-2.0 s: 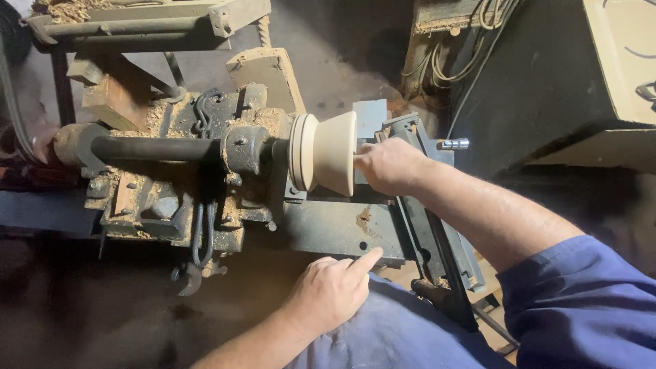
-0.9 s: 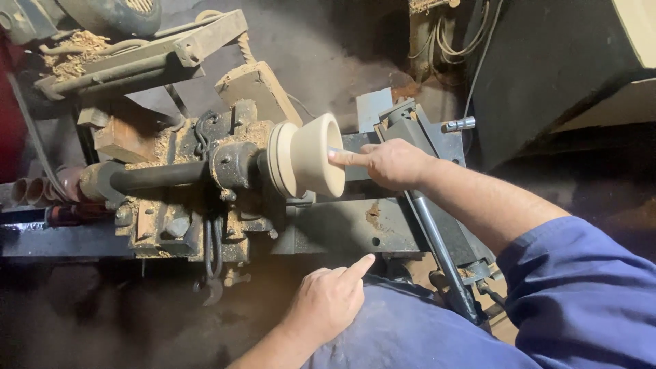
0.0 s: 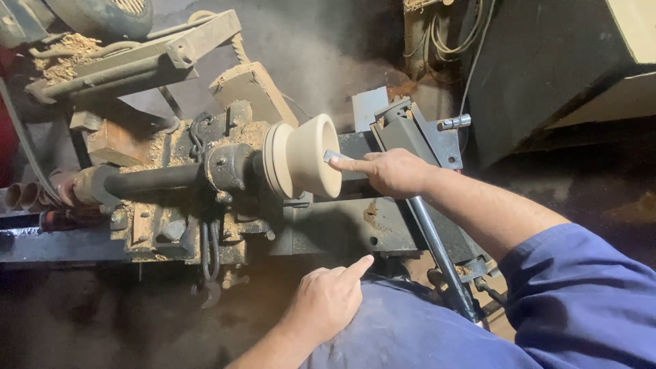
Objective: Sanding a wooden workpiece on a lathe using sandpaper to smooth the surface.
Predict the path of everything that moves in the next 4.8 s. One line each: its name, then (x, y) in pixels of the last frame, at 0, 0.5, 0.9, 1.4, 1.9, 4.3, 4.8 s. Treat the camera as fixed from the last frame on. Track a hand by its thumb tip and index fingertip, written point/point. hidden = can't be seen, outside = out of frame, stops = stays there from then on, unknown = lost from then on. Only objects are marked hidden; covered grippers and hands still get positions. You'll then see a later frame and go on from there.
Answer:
left hand: (351, 283)/(367, 260) (349, 282)/(367, 260) (349, 282)/(365, 259) (342, 284)/(356, 258) (336, 289)/(353, 261) (346, 314)/(345, 305) (352, 294)/(368, 272)
right hand: (376, 176)/(335, 164) (387, 192)/(337, 172) (376, 167)/(332, 167) (347, 163)/(359, 172) (339, 170)/(344, 170) (364, 167)/(349, 169) (374, 172)/(338, 163)

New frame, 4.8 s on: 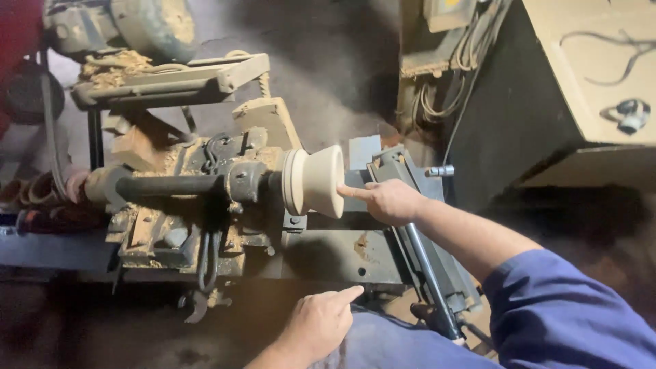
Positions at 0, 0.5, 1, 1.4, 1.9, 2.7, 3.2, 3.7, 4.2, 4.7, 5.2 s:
blue sandpaper strip: hidden (338, 185) (339, 188) (340, 197) hidden hidden hidden hidden (336, 280) (304, 279) (331, 239)
left hand: (344, 306)/(360, 289) (346, 301)/(360, 284) (341, 300)/(356, 283) (342, 297)/(357, 281) (343, 297)/(358, 279) (336, 301)/(355, 285) (333, 314)/(353, 300) (314, 311)/(313, 330) (308, 319)/(308, 332) (292, 292)/(285, 266) (313, 262)/(317, 251)
right hand: (370, 202)/(340, 190) (369, 203)/(338, 188) (368, 208)/(341, 191) (374, 219)/(342, 198) (373, 202)/(341, 192) (345, 193)/(349, 194) (344, 200)/(349, 199) (361, 227)/(339, 205) (315, 252)/(309, 213) (316, 289)/(305, 282) (341, 233)/(342, 222)

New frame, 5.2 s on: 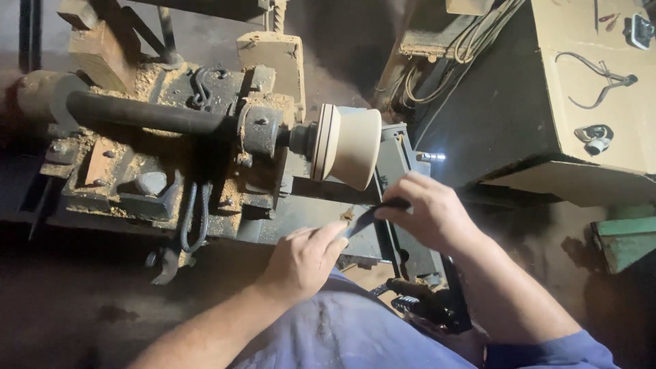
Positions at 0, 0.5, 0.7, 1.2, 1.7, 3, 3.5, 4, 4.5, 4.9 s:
blue sandpaper strip: (367, 217) (379, 158) (378, 153) (355, 142) (341, 140) (370, 136) (383, 138) (390, 144) (361, 143) (345, 136)
left hand: (344, 240)/(346, 228) (353, 194)/(368, 170) (356, 194)/(368, 166) (347, 200)/(342, 159) (338, 200)/(332, 160) (364, 192)/(364, 153) (362, 188)/(384, 150) (370, 190)/(397, 161) (354, 188)/(350, 147) (350, 189)/(349, 152)
right hand: (380, 213)/(383, 201) (385, 143)/(397, 132) (380, 137)/(389, 127) (348, 128)/(356, 114) (338, 130)/(343, 112) (366, 122)/(377, 112) (380, 123)/(386, 111) (390, 126)/(396, 119) (358, 125)/(370, 110) (341, 123)/(345, 110)

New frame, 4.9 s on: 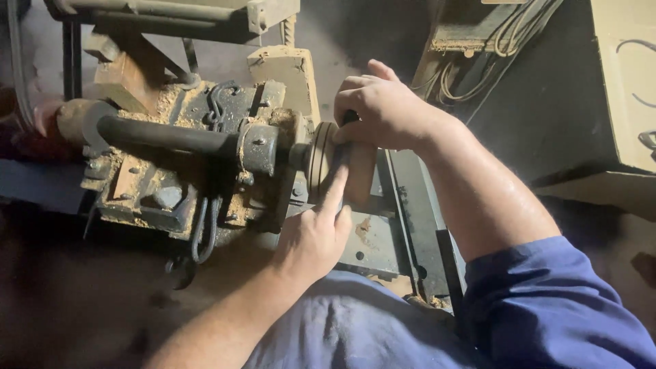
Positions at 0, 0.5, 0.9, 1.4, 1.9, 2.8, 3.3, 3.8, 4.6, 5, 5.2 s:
blue sandpaper strip: (341, 154) (328, 160) (326, 164) (309, 159) (308, 157) (348, 164) (353, 165) (349, 165) (359, 162) (373, 169) (376, 176)
left hand: (345, 209)/(344, 171) (312, 219)/(328, 174) (312, 224)/(328, 178) (308, 218)/(309, 173) (300, 221)/(301, 173) (336, 230)/(334, 179) (338, 231)/(339, 180) (335, 231)/(337, 179) (345, 227)/(348, 178) (355, 224)/(369, 182) (357, 222)/(379, 195)
right hand: (338, 140)/(344, 125) (331, 150)/(336, 128) (327, 154)/(330, 130) (311, 153)/(321, 133) (309, 157)/(316, 132) (343, 153)/(351, 134) (347, 158)/(357, 133) (342, 156)/(353, 135) (354, 155)/(362, 134) (371, 161)/(384, 139) (378, 159)/(393, 140)

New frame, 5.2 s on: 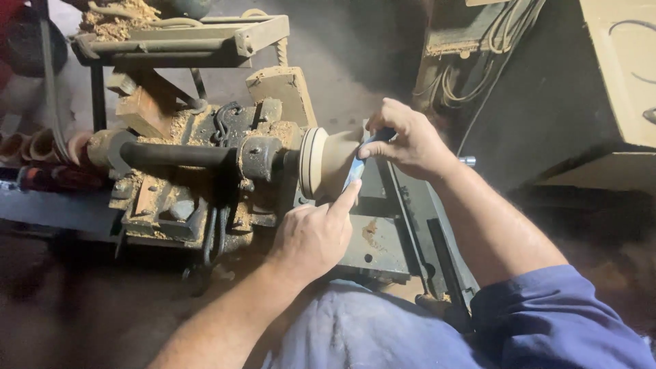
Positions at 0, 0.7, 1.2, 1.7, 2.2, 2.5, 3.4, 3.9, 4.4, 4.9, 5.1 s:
blue sandpaper strip: (357, 168) (362, 170) (355, 165) (327, 156) (327, 157) (328, 158) (358, 165) (363, 173) (352, 165) (313, 166) (311, 170)
left hand: (341, 212)/(358, 184) (340, 213)/(367, 183) (341, 212)/(348, 172) (330, 212)/(321, 169) (331, 217)/(319, 171) (329, 219)/(318, 170) (341, 215)/(366, 181) (342, 217)/(372, 188) (341, 219)/(352, 178) (303, 222)/(317, 186) (305, 222)/(316, 189)
right hand: (359, 154)/(372, 135) (358, 159)/(374, 143) (353, 153)/(366, 132) (323, 149)/(329, 128) (324, 147)/(329, 131) (325, 148)/(329, 132) (360, 152)/(373, 132) (361, 162)/(378, 144) (349, 158)/(362, 135) (317, 159)/(314, 129) (314, 157)/(312, 132)

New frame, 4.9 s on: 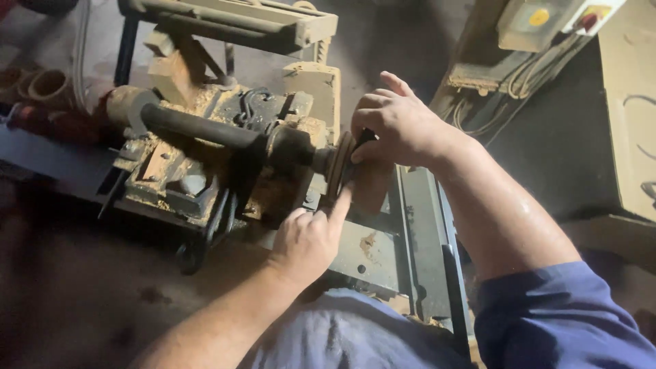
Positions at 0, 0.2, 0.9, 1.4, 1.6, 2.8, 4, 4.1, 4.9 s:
blue sandpaper strip: (350, 170) (346, 173) (344, 170) (337, 170) (333, 169) (299, 207) (321, 209) (320, 208) (325, 197)
left hand: (328, 223)/(351, 190) (329, 223)/(347, 193) (325, 221)/(343, 190) (325, 207)/(331, 176) (319, 207)/(327, 176) (285, 219)/(292, 200) (322, 213)/(320, 205) (321, 212)/(320, 205) (331, 218)/(315, 183)
right hand: (354, 164)/(357, 134) (351, 161)/(354, 136) (348, 165)/(358, 141) (333, 160)/(346, 135) (328, 160)/(342, 134) (310, 276)/(327, 273) (312, 264)/(332, 259) (312, 266)/(330, 257) (328, 232)/(331, 246)

